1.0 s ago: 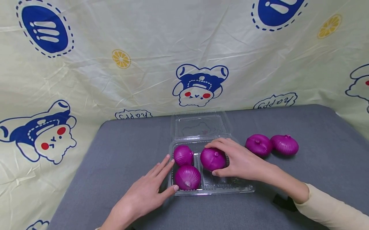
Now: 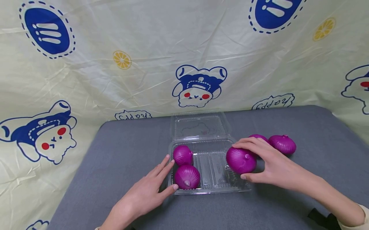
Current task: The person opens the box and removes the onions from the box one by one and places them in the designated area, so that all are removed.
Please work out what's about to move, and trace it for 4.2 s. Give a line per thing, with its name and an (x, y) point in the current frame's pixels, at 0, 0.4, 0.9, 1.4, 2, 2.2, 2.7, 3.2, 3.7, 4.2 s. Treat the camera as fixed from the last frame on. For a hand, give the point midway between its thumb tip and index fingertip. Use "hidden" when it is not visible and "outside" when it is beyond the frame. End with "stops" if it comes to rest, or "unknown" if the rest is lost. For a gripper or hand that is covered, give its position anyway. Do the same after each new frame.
purple onion: (241, 160) (262, 155) (283, 153) (307, 150) (313, 146) (310, 145) (306, 142) (306, 145) stops
right hand: (242, 162) (264, 156) (287, 152) (308, 148) (314, 144) (311, 144) (307, 141) (308, 144) (306, 140) (283, 145)

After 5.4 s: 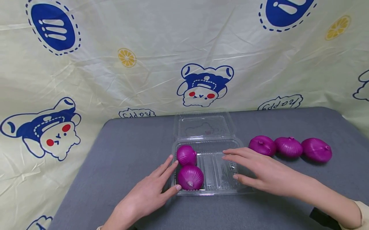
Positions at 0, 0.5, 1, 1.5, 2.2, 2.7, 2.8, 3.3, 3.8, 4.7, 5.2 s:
purple onion: (190, 178) (190, 178) (190, 178) (190, 179) (192, 178) (193, 178) (193, 178) (194, 179) (194, 179) (197, 174) (200, 162)
right hand: (233, 168) (216, 174) (203, 175) (195, 175) (198, 175) (200, 174) (199, 173) (201, 175) (201, 174) (201, 170) (205, 160)

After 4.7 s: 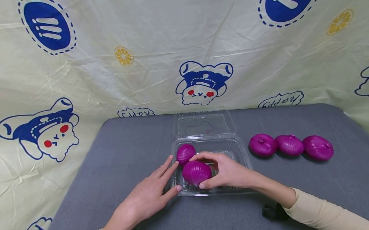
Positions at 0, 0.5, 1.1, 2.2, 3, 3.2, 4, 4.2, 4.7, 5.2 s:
purple onion: (197, 173) (200, 162) (211, 158) (237, 147) (260, 146) (266, 148) (278, 164) (281, 166) (283, 171) (283, 176)
right hand: (201, 170) (204, 160) (216, 157) (243, 142) (267, 140) (273, 143) (281, 162) (282, 165) (281, 174) (283, 174)

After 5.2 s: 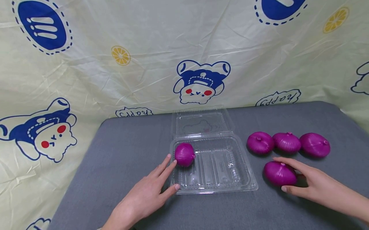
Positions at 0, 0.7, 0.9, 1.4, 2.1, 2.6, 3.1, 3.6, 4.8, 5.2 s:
purple onion: (280, 173) (276, 167) (275, 166) (271, 166) stops
purple onion: (184, 155) (184, 155) (184, 155) (184, 155) (184, 155) (184, 155) (184, 155) (184, 155) (184, 155) (188, 165)
right hand: (280, 172) (280, 166) (279, 164) (282, 164) (266, 160) (245, 160) (228, 163) (212, 164) (194, 155) (191, 162)

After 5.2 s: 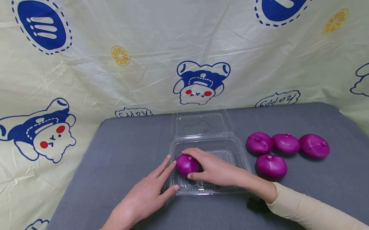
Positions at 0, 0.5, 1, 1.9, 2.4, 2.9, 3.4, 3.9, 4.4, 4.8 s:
purple onion: (187, 165) (190, 167) (196, 168) (215, 164) (231, 166) (252, 164) (274, 165) (291, 164) (303, 165) (306, 169)
right hand: (191, 163) (193, 166) (198, 167) (219, 165) (234, 166) (255, 164) (276, 164) (293, 159) (303, 160) (304, 166)

